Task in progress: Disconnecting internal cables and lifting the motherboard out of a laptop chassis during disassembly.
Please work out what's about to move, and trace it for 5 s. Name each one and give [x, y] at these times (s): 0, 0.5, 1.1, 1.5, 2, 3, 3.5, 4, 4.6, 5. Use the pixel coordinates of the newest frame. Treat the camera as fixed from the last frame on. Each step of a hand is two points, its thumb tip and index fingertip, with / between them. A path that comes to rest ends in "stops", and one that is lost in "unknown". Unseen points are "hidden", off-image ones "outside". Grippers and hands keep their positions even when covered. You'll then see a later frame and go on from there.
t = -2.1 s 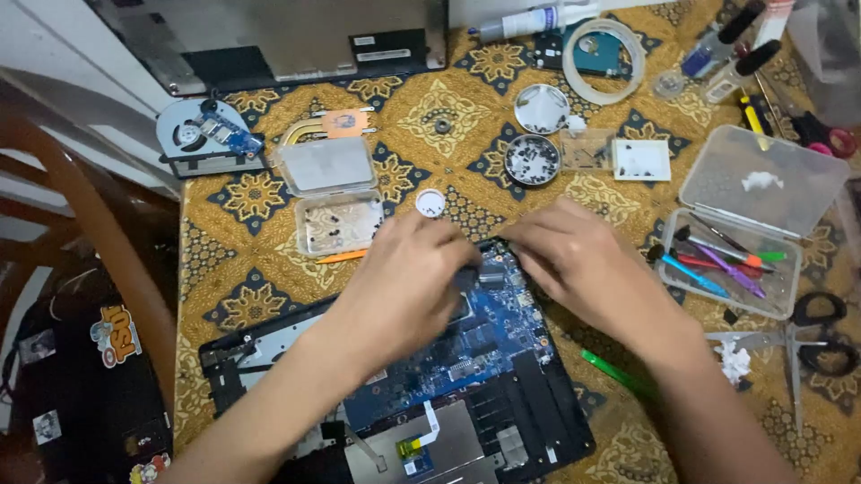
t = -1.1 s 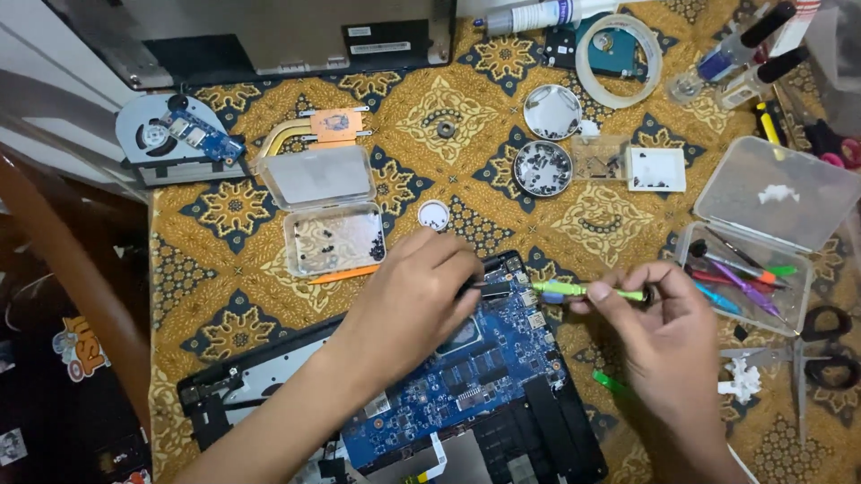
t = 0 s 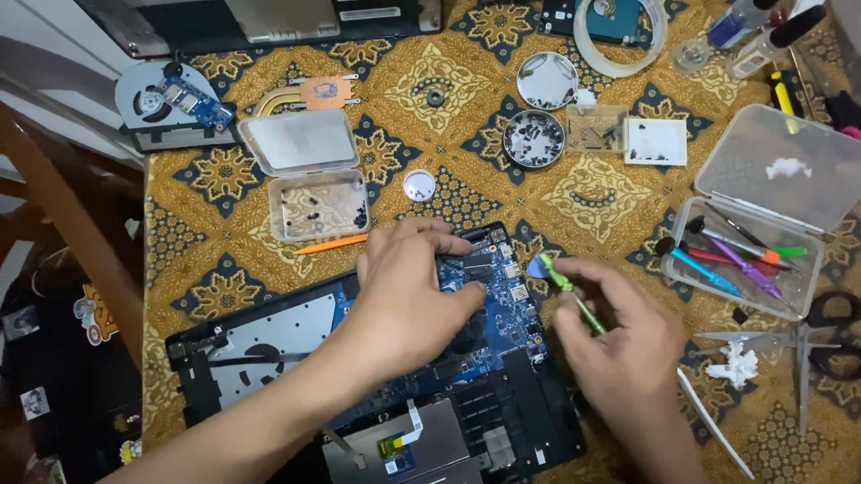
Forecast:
green precision screwdriver: [570, 293] [542, 291] [536, 290] [536, 290] [537, 288] [536, 287] [540, 286] [541, 290] [585, 263] [573, 258]
left hand: [476, 287]/[468, 254] [476, 282]/[469, 254] [478, 284]/[471, 254] [474, 284]/[471, 254] [462, 279]/[469, 254] [447, 258]/[446, 247] [453, 237]/[459, 247] [469, 239]/[464, 265] [437, 241]/[450, 247] [454, 241]/[458, 240]
right hand: [570, 298]/[560, 266] [536, 294]/[534, 274] [528, 298]/[530, 271] [523, 291]/[525, 274] [527, 287]/[527, 273] [524, 288]/[527, 278] [530, 285]/[525, 274] [530, 287]/[525, 280] [572, 254]/[571, 240] [509, 255]/[504, 216]

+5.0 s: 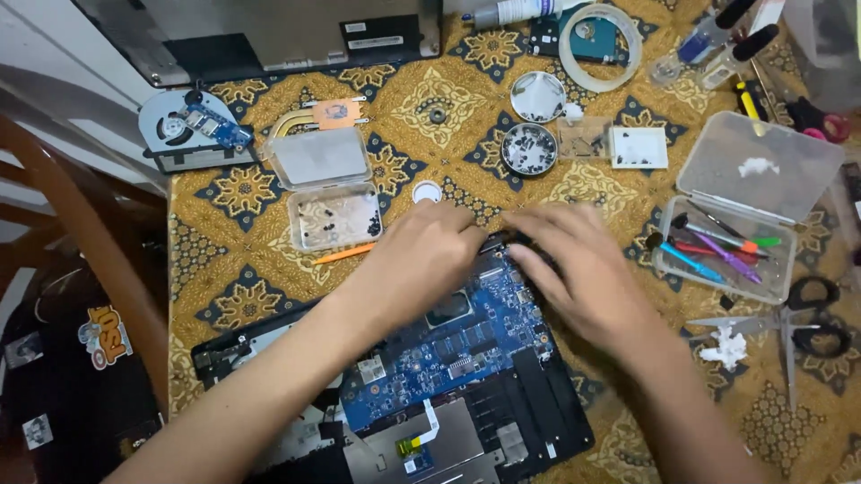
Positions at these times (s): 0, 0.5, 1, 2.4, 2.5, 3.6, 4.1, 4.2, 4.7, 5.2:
left hand: [459, 243]/[463, 242] [486, 238]/[465, 253] [436, 276]/[436, 219] [412, 418]/[380, 300] [413, 417]/[380, 301] [419, 409]/[383, 285] [417, 402]/[384, 284] [417, 405]/[382, 281] [419, 406]/[391, 282] [416, 406]/[398, 287]
right hand: [512, 252]/[505, 218] [499, 242]/[490, 235] [557, 279]/[546, 259] [499, 322]/[533, 303] [502, 323]/[533, 305] [535, 307]/[529, 301] stops

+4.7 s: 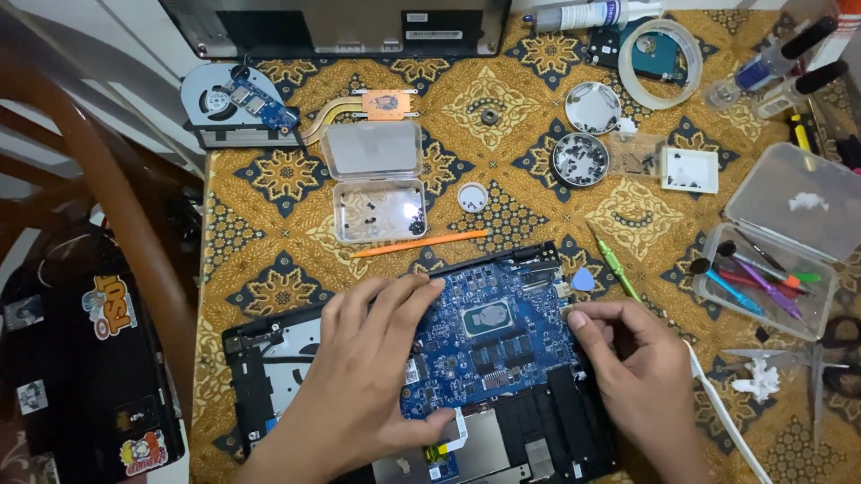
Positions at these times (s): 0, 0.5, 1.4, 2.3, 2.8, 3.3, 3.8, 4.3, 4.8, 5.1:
black open laptop chassis: [421, 386] [421, 386] [421, 386] [421, 386] [421, 386] [421, 386] [421, 386] [421, 386] [434, 402] [447, 392]
left hand: [455, 414]/[438, 286] [451, 414]/[448, 292] [459, 413]/[448, 295] [456, 414]/[445, 305] [457, 415]/[444, 310] [463, 410]/[453, 307] [460, 415]/[439, 314] [469, 411]/[447, 315] [272, 422]/[309, 401] [331, 445]/[335, 406]
right hand: [576, 320]/[573, 316] [576, 322]/[571, 314] [584, 397]/[586, 384] [586, 401]/[585, 388] [586, 401]/[584, 390] [587, 398]/[587, 386] [595, 397]/[595, 386] [590, 397]/[586, 388] [588, 389]/[597, 370] [563, 406]/[575, 379]

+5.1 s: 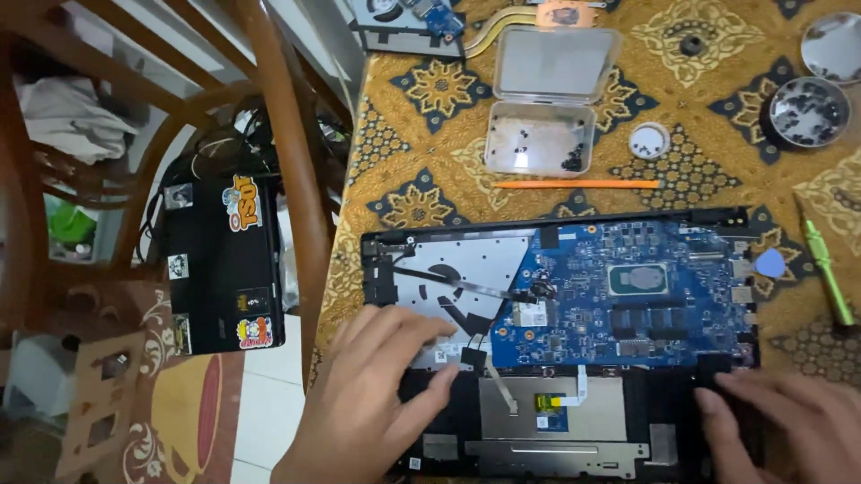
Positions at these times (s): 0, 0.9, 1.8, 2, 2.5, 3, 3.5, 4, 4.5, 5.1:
green precision screwdriver: [822, 262] [822, 262] [836, 260] outside [807, 351] [621, 384] [573, 337] [551, 332] [541, 322] [529, 320]
left hand: [454, 361]/[457, 327] [493, 320]/[494, 305] [447, 325]/[466, 319] [457, 335]/[481, 319] [477, 331]/[512, 310] [476, 329]/[504, 317] [465, 321]/[513, 305] [461, 318]/[510, 306] stops
right hand: [695, 398]/[715, 373] [572, 426]/[570, 393] [853, 290]/[849, 294] outside [815, 398]/[824, 372] [636, 400]/[636, 371] [588, 379]/[582, 325] [567, 377]/[563, 321] [570, 360]/[569, 361] [576, 338]/[577, 352]

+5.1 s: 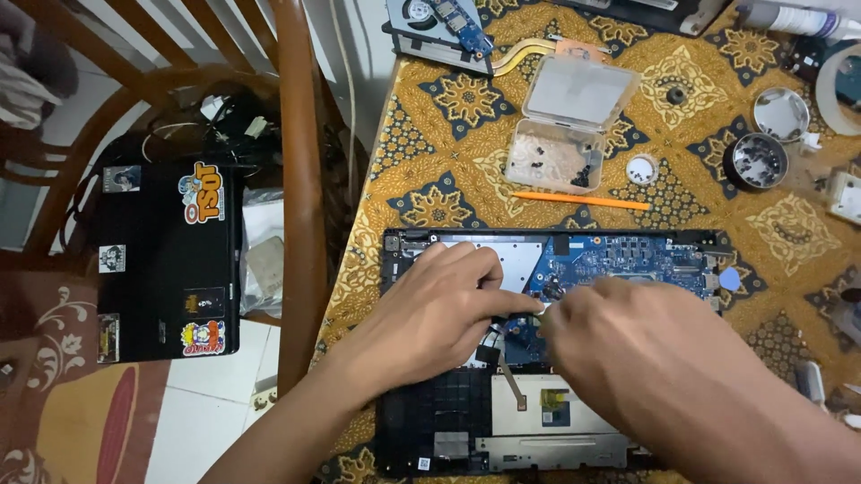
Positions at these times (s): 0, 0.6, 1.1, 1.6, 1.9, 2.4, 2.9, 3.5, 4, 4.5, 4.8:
green precision screwdriver: [541, 319] hidden hidden hidden hidden hidden hidden [644, 311] [615, 339] [571, 337] [582, 335]
left hand: [482, 309]/[537, 303] [476, 301]/[535, 305] [474, 311]/[521, 304] [477, 303]/[525, 311] [478, 304]/[531, 306] [478, 313]/[524, 308] [479, 302]/[514, 312] [478, 304]/[537, 305] [482, 322]/[512, 331] [481, 319]/[504, 328] [503, 324]/[521, 310]
right hand: [591, 333]/[590, 346] [578, 332]/[595, 363] [560, 352]/[557, 361] [590, 339]/[553, 335] [612, 347]/[556, 348] [612, 343]/[568, 342] [592, 334]/[550, 318] [638, 338]/[624, 313] [602, 362]/[594, 334] [572, 352]/[566, 333] [584, 353]/[575, 330]

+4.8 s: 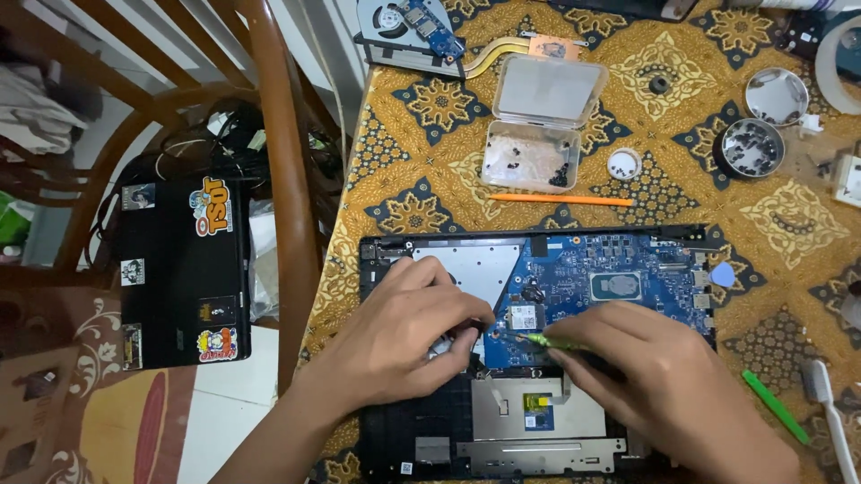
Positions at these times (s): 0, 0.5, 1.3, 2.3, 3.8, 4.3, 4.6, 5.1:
green precision screwdriver: [554, 343] [602, 337] [769, 301] [770, 304] [773, 364] [765, 362] [759, 363] [749, 352]
left hand: [472, 334]/[491, 319] [504, 341]/[496, 328] [533, 195]/[522, 239] [526, 328]/[520, 303] [537, 343]/[530, 313] [529, 328]/[524, 303] [531, 342]/[518, 304] [527, 328]/[508, 309]
right hand: [556, 362]/[548, 339] [596, 361]/[584, 332] [764, 312]/[769, 295] [764, 319]/[769, 294] [761, 367]/[762, 350] [747, 366]/[757, 347] [748, 364]/[753, 344] [743, 357]/[751, 345]

